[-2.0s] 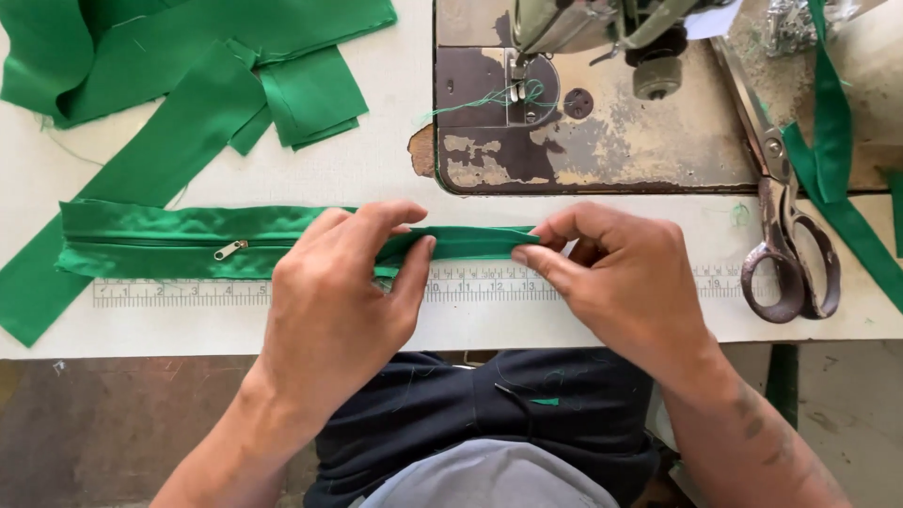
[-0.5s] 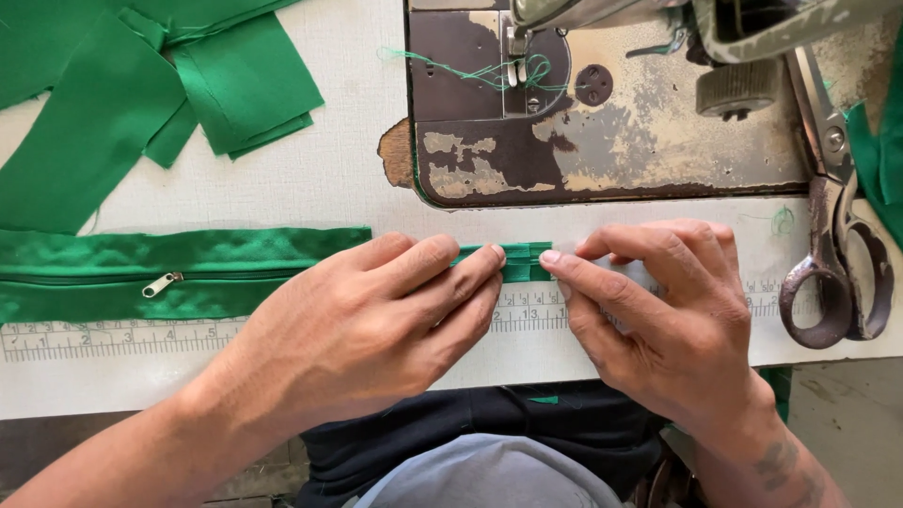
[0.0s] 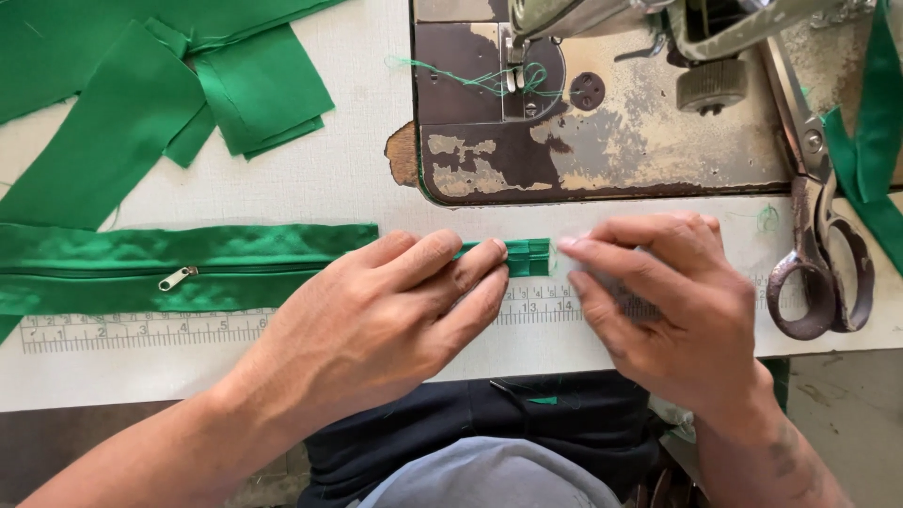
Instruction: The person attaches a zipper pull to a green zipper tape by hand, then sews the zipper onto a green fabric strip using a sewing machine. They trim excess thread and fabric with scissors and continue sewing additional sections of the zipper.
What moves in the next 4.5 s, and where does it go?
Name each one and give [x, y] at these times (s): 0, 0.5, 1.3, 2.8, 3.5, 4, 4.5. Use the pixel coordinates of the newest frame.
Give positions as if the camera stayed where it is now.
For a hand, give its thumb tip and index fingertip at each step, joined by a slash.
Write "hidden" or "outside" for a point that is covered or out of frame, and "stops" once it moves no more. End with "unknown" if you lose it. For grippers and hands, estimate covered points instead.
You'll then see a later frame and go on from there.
green fabric strip with zipper: [254, 268] [241, 270] [193, 231] [207, 159] [195, 158] [184, 152] [163, 152]
left hand: [472, 291]/[490, 270] [462, 292]/[489, 258] [443, 228]/[465, 206] [446, 126]/[490, 92] [453, 125]/[475, 105] [433, 126]/[470, 101] [432, 111]/[473, 84]
right hand: [573, 270]/[566, 250] [509, 328]/[516, 269] [532, 194]/[518, 191] [532, 173]/[534, 103] [598, 111]/[698, 196] outside outside

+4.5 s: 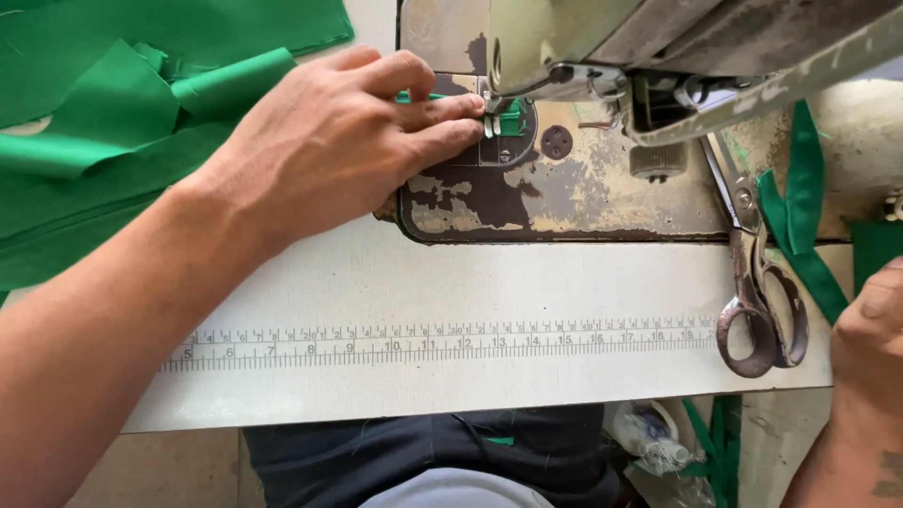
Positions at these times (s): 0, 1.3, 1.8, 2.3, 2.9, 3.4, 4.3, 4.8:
green fabric strip with zipper: [176, 169] [203, 158] [275, 405] [395, 401] [412, 388] [351, 420] [354, 379] [360, 383]
large metal scissors: [748, 247] [748, 247] [748, 247] [751, 238] [562, 438] [632, 407] [705, 459] [675, 442]
left hand: [440, 145]/[479, 123] [438, 134]/[484, 95] [420, 305]/[420, 219] [374, 369]/[398, 325] [424, 375]/[390, 320] [348, 375]/[390, 344] [314, 375]/[330, 381] [326, 380]/[321, 380]

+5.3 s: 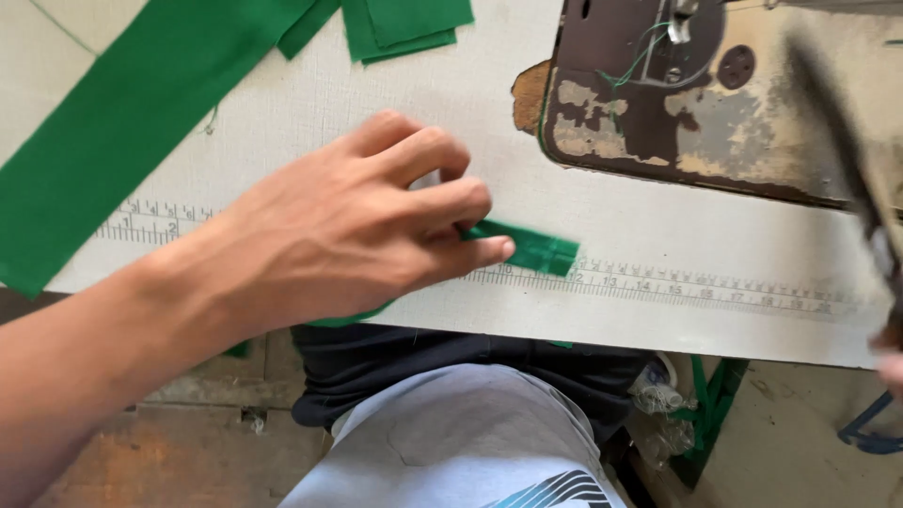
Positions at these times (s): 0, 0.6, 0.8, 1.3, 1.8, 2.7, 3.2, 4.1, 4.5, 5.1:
green fabric strip with zipper: [473, 237] [415, 217] [392, 225] [405, 246] [390, 225] [371, 230] [421, 218] [436, 234] [452, 238] [442, 231]
large metal scissors: [809, 326] outside stops
left hand: [457, 252]/[490, 239] [447, 315]/[449, 263] [405, 311]/[406, 276] [333, 244]/[369, 250] [576, 329]/[595, 245] [602, 321]/[609, 253] [609, 267]/[625, 275] [660, 332]/[642, 318] [711, 349]/[710, 340] [711, 378]/[724, 321]

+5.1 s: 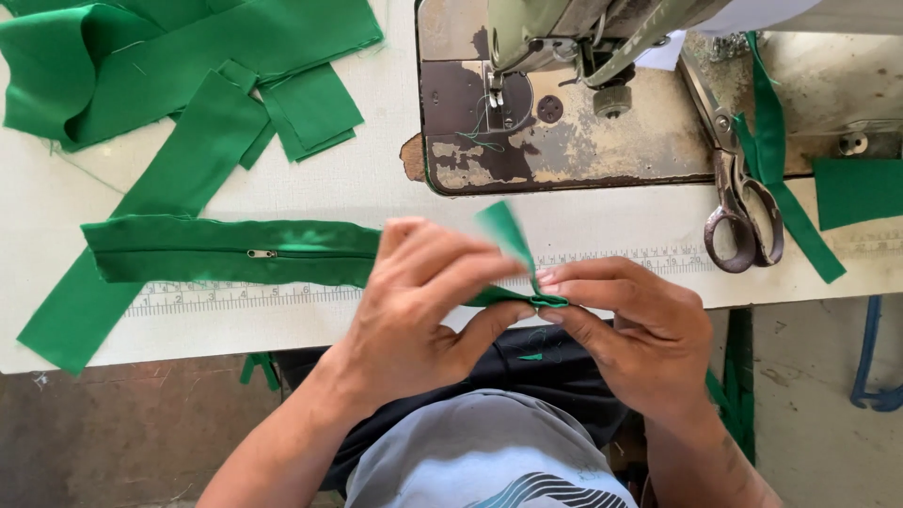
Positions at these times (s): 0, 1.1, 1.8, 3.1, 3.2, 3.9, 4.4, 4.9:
green fabric strip with zipper: [339, 254] [512, 257] [414, 289] [342, 295] [341, 295] [374, 293] [368, 299] [378, 287]
left hand: [524, 307]/[518, 268] [490, 275]/[499, 266] [361, 332]/[424, 297] [485, 270]/[485, 257] [478, 275]/[493, 266] [525, 257]/[517, 253] [519, 264]/[538, 255] [503, 279]/[539, 256]
right hand: [550, 314]/[551, 297] [598, 256]/[562, 249] [534, 260]/[553, 260] [538, 294]/[537, 272] [537, 297]/[536, 270] [557, 269]/[554, 237] [574, 255]/[575, 226] [568, 286]/[567, 229]

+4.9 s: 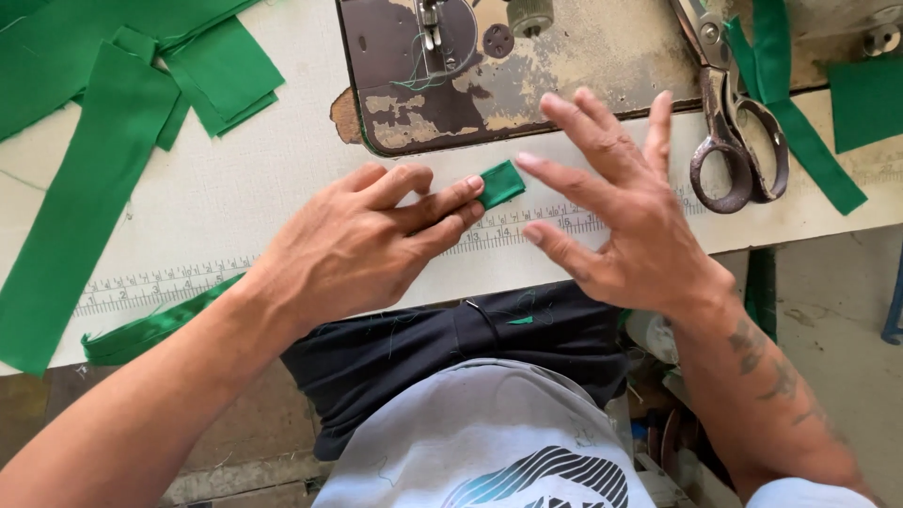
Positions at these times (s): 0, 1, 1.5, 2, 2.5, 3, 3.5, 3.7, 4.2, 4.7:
green fabric strip with zipper: [296, 257] [298, 276] [286, 274] [285, 264] [292, 261] [289, 257] [288, 250] [295, 245] [479, 199] [464, 324]
large metal scissors: [715, 78] [720, 160] [591, 392] [587, 380] [566, 374] [573, 373] [571, 363] [565, 353] [705, 57] [705, 50]
left hand: [443, 235]/[480, 206] [453, 233]/[454, 217] [435, 223]/[464, 188] [429, 227]/[444, 211] [417, 225]/[443, 221] [415, 218]/[437, 214] [413, 212]/[441, 213] [415, 214]/[443, 210] [457, 247]/[474, 222] [567, 152]/[583, 110]
right hand: [518, 237]/[508, 171] [724, 230]/[732, 148] [635, 502]/[625, 409] [614, 505]/[623, 404] [586, 494]/[598, 388] [575, 488]/[599, 390] [576, 462]/[595, 379] [576, 451]/[595, 370] [710, 141]/[717, 77] [511, 251]/[500, 164]

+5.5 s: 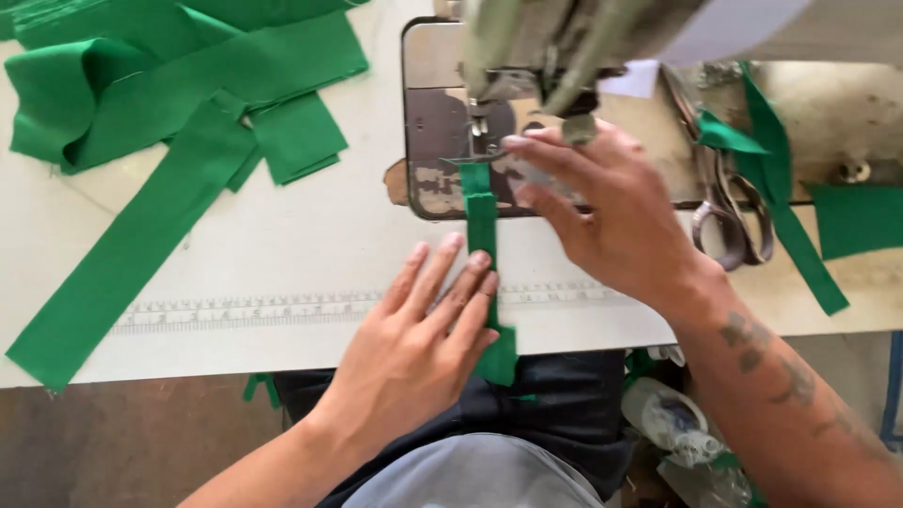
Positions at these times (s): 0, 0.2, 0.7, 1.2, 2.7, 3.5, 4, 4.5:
green fabric strip with zipper: [488, 296] [475, 271] [477, 286] [483, 260] [475, 259] [481, 267] [482, 266] [474, 263]
left hand: [498, 330]/[496, 276] [480, 290]/[472, 277] [477, 206]/[478, 197] [485, 259]/[479, 211] [484, 277]/[478, 208] [479, 230]/[468, 191] [485, 233]/[475, 189] [470, 221]/[468, 174]
right hand: [515, 207]/[498, 160] [480, 248]/[466, 206] [486, 258]/[482, 213] [497, 243]/[475, 190] [495, 171]/[498, 167] [490, 238]/[498, 181] [496, 231]/[514, 194] [473, 211]/[484, 187]

